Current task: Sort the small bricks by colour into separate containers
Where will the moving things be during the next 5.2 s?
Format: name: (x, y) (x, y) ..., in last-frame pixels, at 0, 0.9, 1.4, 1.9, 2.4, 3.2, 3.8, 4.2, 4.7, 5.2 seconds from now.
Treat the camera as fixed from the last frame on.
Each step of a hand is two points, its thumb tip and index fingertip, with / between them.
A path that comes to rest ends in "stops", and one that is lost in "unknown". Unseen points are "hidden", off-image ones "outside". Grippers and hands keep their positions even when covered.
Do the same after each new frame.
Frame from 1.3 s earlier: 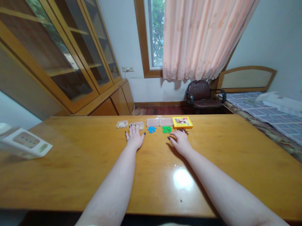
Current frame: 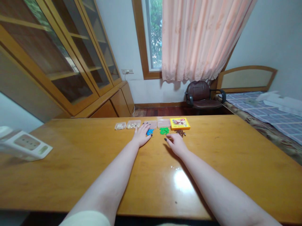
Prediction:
clear plastic box with hinged lid: (151, 124) (158, 145) (159, 143) stops
pile of small blue bricks: (150, 132) (154, 153) (154, 156) (160, 159) (158, 159) stops
left hand: (151, 135)/(151, 126) (160, 164)/(156, 147) (149, 151)/(148, 141) (161, 173)/(163, 155) (157, 146)/(152, 131) (158, 149)/(155, 134) (160, 147)/(159, 141) (160, 147)/(159, 139) (160, 146)/(158, 137) (160, 146)/(157, 137)
right hand: (166, 139)/(166, 137) (163, 147)/(160, 140) (163, 149)/(160, 139) (163, 148)/(160, 138) (163, 148)/(160, 139) (164, 149)/(160, 141) stops

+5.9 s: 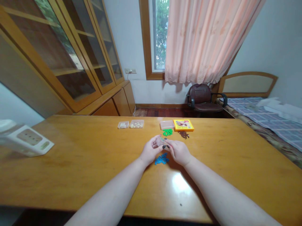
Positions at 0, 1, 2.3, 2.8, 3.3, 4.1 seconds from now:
clear plastic box with hinged lid: (161, 142) (168, 147) (163, 140) (160, 141) stops
left hand: (165, 146)/(162, 136) (167, 153)/(159, 131) (157, 146)/(158, 138) (155, 154)/(156, 153) (153, 158)/(157, 157) (156, 150)/(157, 150)
right hand: (169, 146)/(164, 142) (178, 134)/(179, 133) (170, 141)/(167, 139) (169, 148)/(169, 150) (169, 151)/(167, 151) (169, 153)/(166, 154)

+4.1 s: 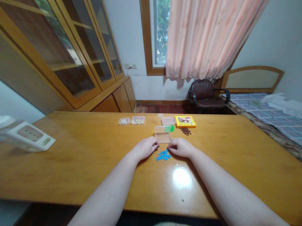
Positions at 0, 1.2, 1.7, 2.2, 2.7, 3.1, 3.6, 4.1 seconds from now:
left hand: (157, 146)/(158, 147) (157, 143)/(157, 143) (156, 145)/(156, 145) (159, 153)/(158, 153) (157, 145)/(157, 145) (157, 164)/(157, 156) (157, 154)/(156, 156) (158, 148)/(160, 147)
right hand: (170, 149)/(168, 150) (169, 145)/(167, 145) (169, 151)/(167, 152) (169, 144)/(167, 143) (166, 153)/(163, 153) (165, 153)/(163, 154) (167, 146)/(166, 147) (170, 149)/(165, 148)

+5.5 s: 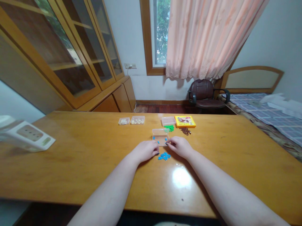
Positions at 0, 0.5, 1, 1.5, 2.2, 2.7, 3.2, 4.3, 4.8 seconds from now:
left hand: (158, 152)/(157, 153) (156, 141)/(156, 141) (156, 146)/(158, 145) (157, 146)/(158, 147) (159, 148)/(160, 148) (162, 154)/(163, 155) (160, 154)/(160, 152) (156, 143)/(157, 142) (158, 162)/(159, 155)
right hand: (168, 144)/(167, 145) (167, 150)/(165, 150) (168, 152)/(163, 154) (167, 153)/(164, 154) (168, 143)/(167, 143) (169, 153)/(166, 155) (168, 151)/(166, 152) (165, 152)/(163, 152) (166, 149)/(165, 150)

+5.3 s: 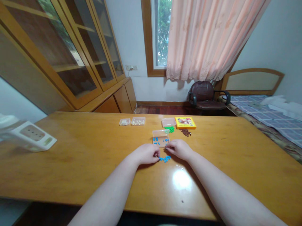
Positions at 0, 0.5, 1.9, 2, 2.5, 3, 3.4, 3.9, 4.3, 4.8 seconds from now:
left hand: (157, 159)/(158, 158) (157, 145)/(157, 144) (157, 146)/(157, 146) (156, 142)/(156, 142) (160, 159)/(161, 156) (158, 156)/(159, 157) (157, 156)/(158, 154) (149, 162)/(150, 158) (158, 156)/(157, 155) (156, 155)/(157, 154)

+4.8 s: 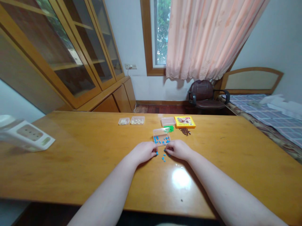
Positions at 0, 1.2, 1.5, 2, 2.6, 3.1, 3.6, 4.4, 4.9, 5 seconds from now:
left hand: (156, 154)/(156, 153) (157, 148)/(159, 149) (157, 148)/(158, 146) (156, 154)/(156, 154) (155, 154)/(157, 154) (156, 148)/(157, 148) (157, 148)/(158, 145) (162, 158)/(164, 159) (160, 151)/(160, 151) (158, 145)/(158, 145)
right hand: (167, 150)/(166, 151) (168, 150)/(167, 151) (168, 148)/(168, 149) (168, 142)/(168, 143) (167, 155)/(164, 155) (167, 149)/(166, 150) stops

